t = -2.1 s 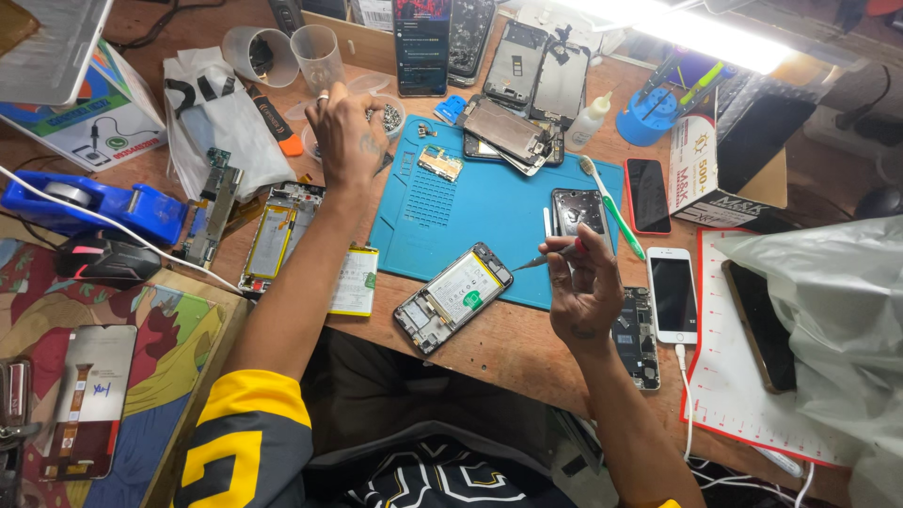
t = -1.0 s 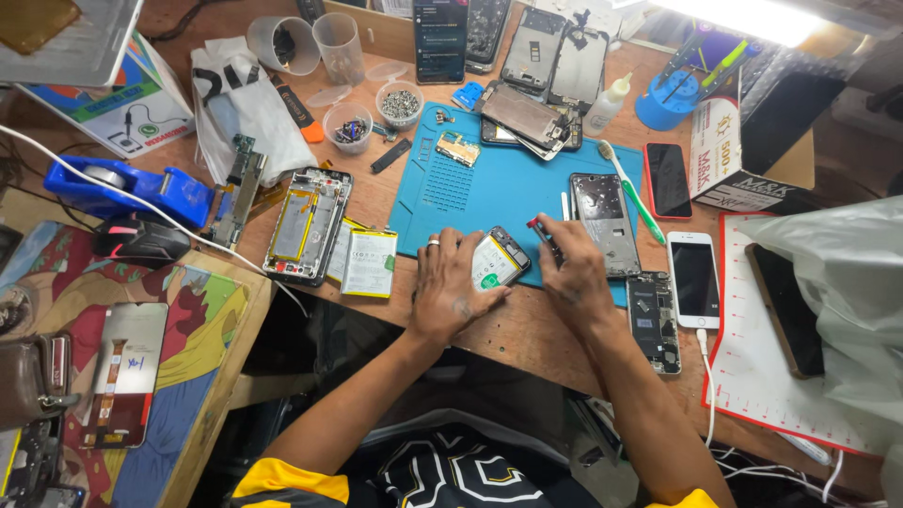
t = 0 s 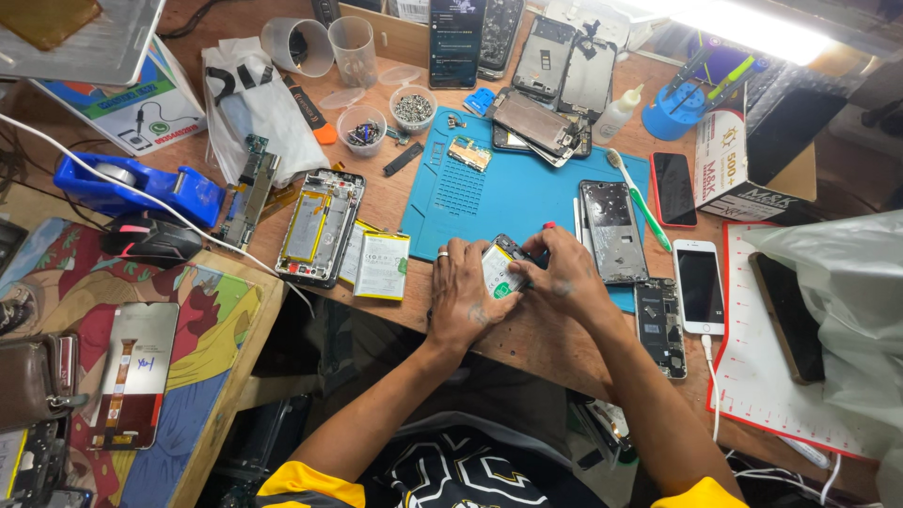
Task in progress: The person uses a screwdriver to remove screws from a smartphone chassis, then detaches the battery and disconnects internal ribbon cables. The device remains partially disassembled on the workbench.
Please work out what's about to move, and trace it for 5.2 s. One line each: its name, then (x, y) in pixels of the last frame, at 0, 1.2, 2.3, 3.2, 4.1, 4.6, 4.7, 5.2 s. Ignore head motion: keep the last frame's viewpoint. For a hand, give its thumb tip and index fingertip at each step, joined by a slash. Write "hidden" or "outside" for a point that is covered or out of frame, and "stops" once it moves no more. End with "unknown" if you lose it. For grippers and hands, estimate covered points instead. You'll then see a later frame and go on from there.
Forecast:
right hand: (510, 266)/(530, 252) (503, 264)/(519, 242) (508, 251)/(512, 233) (505, 264)/(502, 243) (505, 257)/(506, 251) (504, 253)/(507, 245) stops

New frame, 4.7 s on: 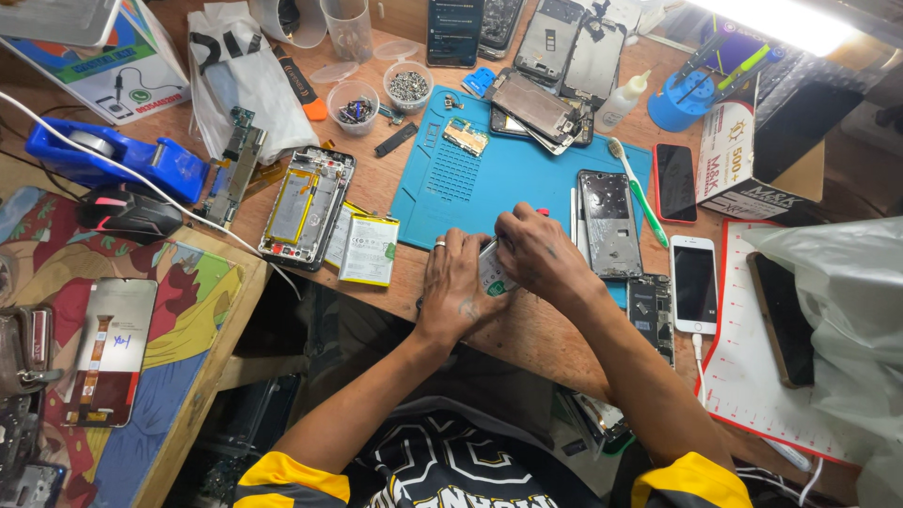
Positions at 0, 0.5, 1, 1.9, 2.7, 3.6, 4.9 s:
small black speaker module: hidden hidden (525, 262) (521, 262) (521, 262) (525, 263) (441, 175)
left hand: (520, 288)/(485, 240) (517, 289)/(484, 239) (509, 304)/(496, 241) (504, 308)/(503, 240) (506, 308)/(506, 240) (512, 303)/(497, 244) (473, 314)/(477, 250)
right hand: (499, 243)/(504, 234) (501, 246)/(499, 232) (513, 248)/(510, 240) (525, 226)/(509, 218) (523, 244)/(511, 233) (539, 311)/(550, 285) (537, 254)/(528, 238)

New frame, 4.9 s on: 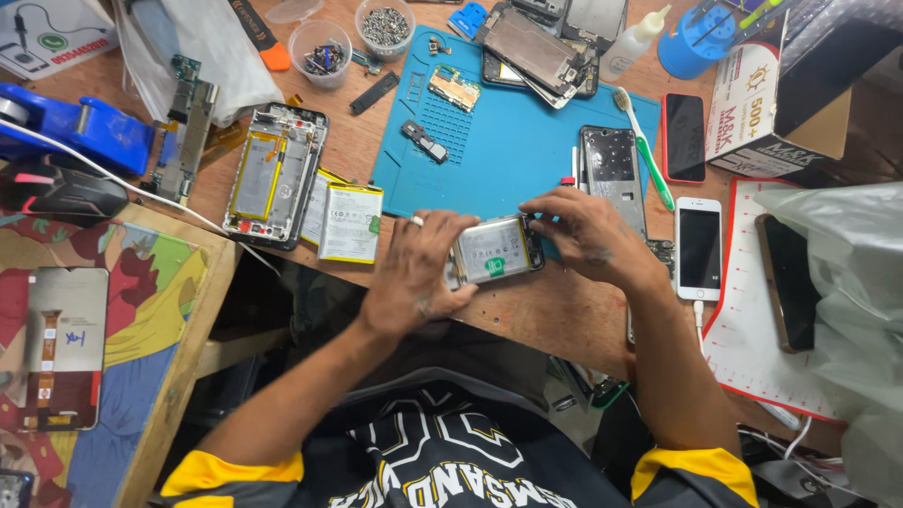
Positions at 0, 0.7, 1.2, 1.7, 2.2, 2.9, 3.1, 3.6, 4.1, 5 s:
opened smartphone chassis: (488, 251) (494, 219) (494, 218) (493, 220) (493, 220) (482, 215) (486, 215) (488, 206) (515, 212) (494, 191)
white phone battery with green pull tab: (494, 250) (495, 226) (496, 226) (497, 226) (496, 227) (493, 227) (495, 227) (486, 220) (510, 228) (495, 200)
left hand: (467, 294)/(469, 224) (497, 263)/(482, 183) (505, 269)/(477, 186) (508, 270)/(475, 188) (510, 271)/(475, 188) (494, 276)/(459, 228) (491, 271)/(459, 231) (466, 195)/(481, 186) (484, 205)/(502, 180) (476, 202)/(483, 186)
right hand: (535, 227)/(525, 209) (575, 204)/(562, 202) (563, 213)/(552, 212) (566, 212)/(556, 211) (562, 204)/(555, 198) (486, 268)/(512, 193) (488, 267)/(517, 188) (494, 239)/(520, 185) (504, 230)/(520, 176) (484, 239)/(492, 215)

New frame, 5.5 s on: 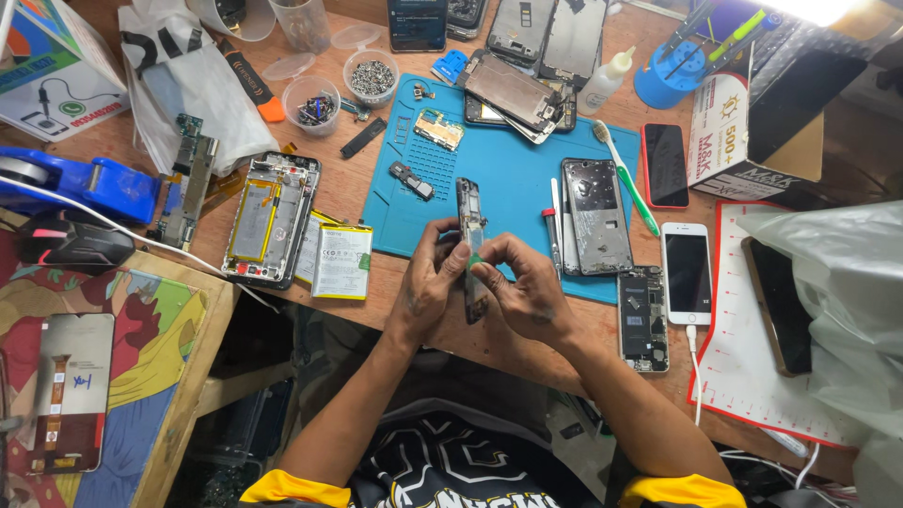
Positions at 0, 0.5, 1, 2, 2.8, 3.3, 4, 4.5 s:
opened smartphone chassis: (471, 250) (465, 256) (463, 256) (453, 247) (473, 227) (462, 244) (461, 249) (463, 254)
white phone battery with green pull tab: (474, 257) (467, 264) (465, 266) (519, 227) (333, 255) (344, 251) stops
orange ribbon cable: hidden hidden hidden (464, 256) (481, 233) (470, 256) (470, 261) (472, 266)
left hand: (465, 246)/(465, 225) (458, 248)/(467, 222) (454, 250)/(463, 220) (434, 231)/(465, 222) (456, 258)/(460, 232) (435, 239)/(446, 213) (430, 241)/(458, 209) (448, 240)/(462, 210)
right hand: (473, 272)/(479, 268) (474, 274)/(474, 277) (477, 274)/(476, 277) (530, 221)/(531, 199) (348, 241)/(335, 196) (445, 185)/(440, 160) (488, 245)/(490, 222) (484, 241)/(483, 219)

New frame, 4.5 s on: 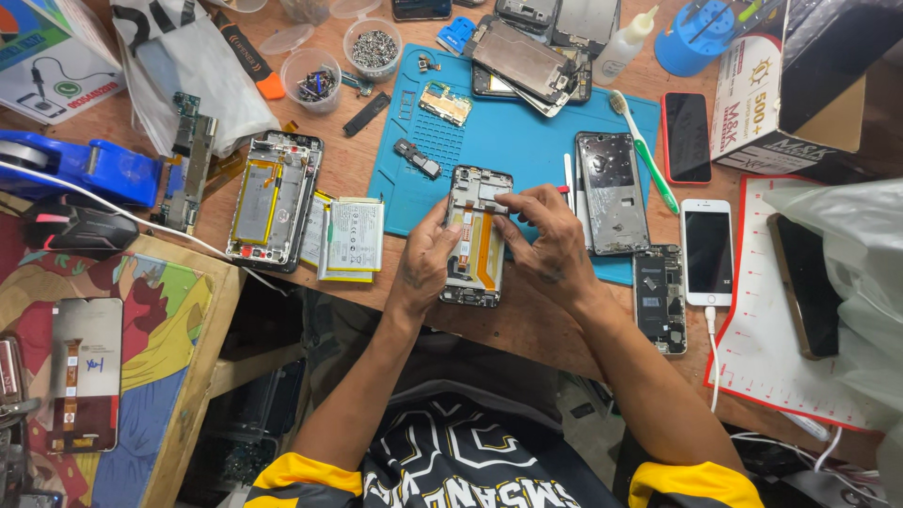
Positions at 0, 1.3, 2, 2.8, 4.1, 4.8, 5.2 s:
opened smartphone chassis: (476, 236) (485, 233) (482, 229) (476, 227) (473, 223) (467, 220) (466, 220)
orange ribbon cable: (484, 248) (486, 249) (486, 255) (485, 244) (514, 261) stops
left hand: (459, 222)/(474, 190) (475, 228)/(471, 187) (472, 226)/(469, 184) (465, 217)/(464, 182) (464, 217)/(462, 181) (459, 213)/(454, 176) (457, 214)/(454, 178)
right hand: (497, 222)/(496, 199) (501, 223)/(504, 217) (516, 226)/(518, 224) (486, 260)/(488, 210) (503, 259)/(505, 251) stops

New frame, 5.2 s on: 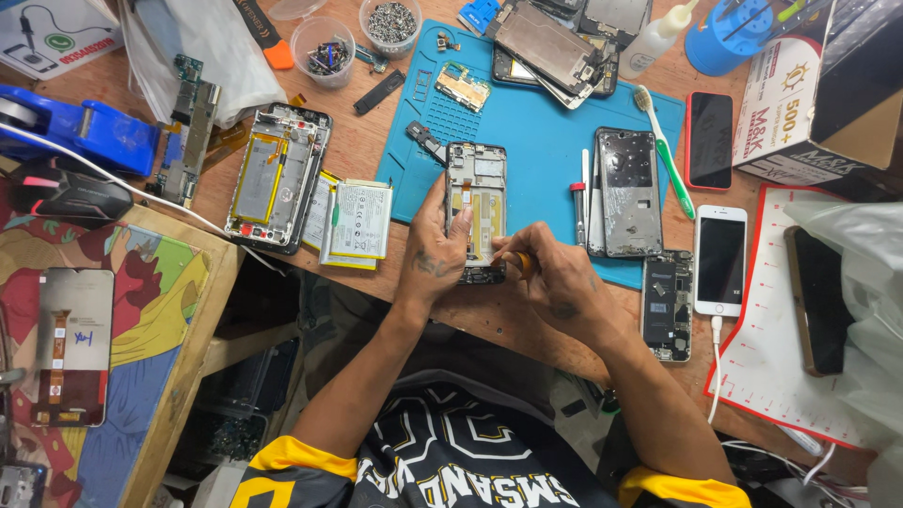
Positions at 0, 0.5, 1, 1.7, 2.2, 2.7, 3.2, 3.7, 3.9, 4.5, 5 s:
opened smartphone chassis: (477, 213) (478, 211) (482, 212) (481, 211) (497, 220) (512, 218) (504, 217) (500, 184) stops
orange ribbon cable: (523, 261) (513, 264) (513, 265) (530, 257) (580, 221) (564, 199) (525, 187) (411, 276) (322, 389) hidden hidden
left hand: (473, 207)/(471, 170) (472, 206)/(469, 167) (472, 209)/(467, 170) (474, 208)/(471, 168) (480, 218)/(470, 171) (491, 228)/(471, 169) (454, 218)/(454, 182) (374, 311)/(369, 288) (308, 380)/(302, 376) outside outside
right hand: (514, 254)/(516, 246) (500, 264)/(492, 244) (510, 280)/(499, 255) (512, 267)/(509, 249) (546, 216)/(540, 209) (524, 194)/(529, 189) (502, 194)/(497, 193) (461, 235)/(454, 227) (468, 202)/(470, 202) unknown

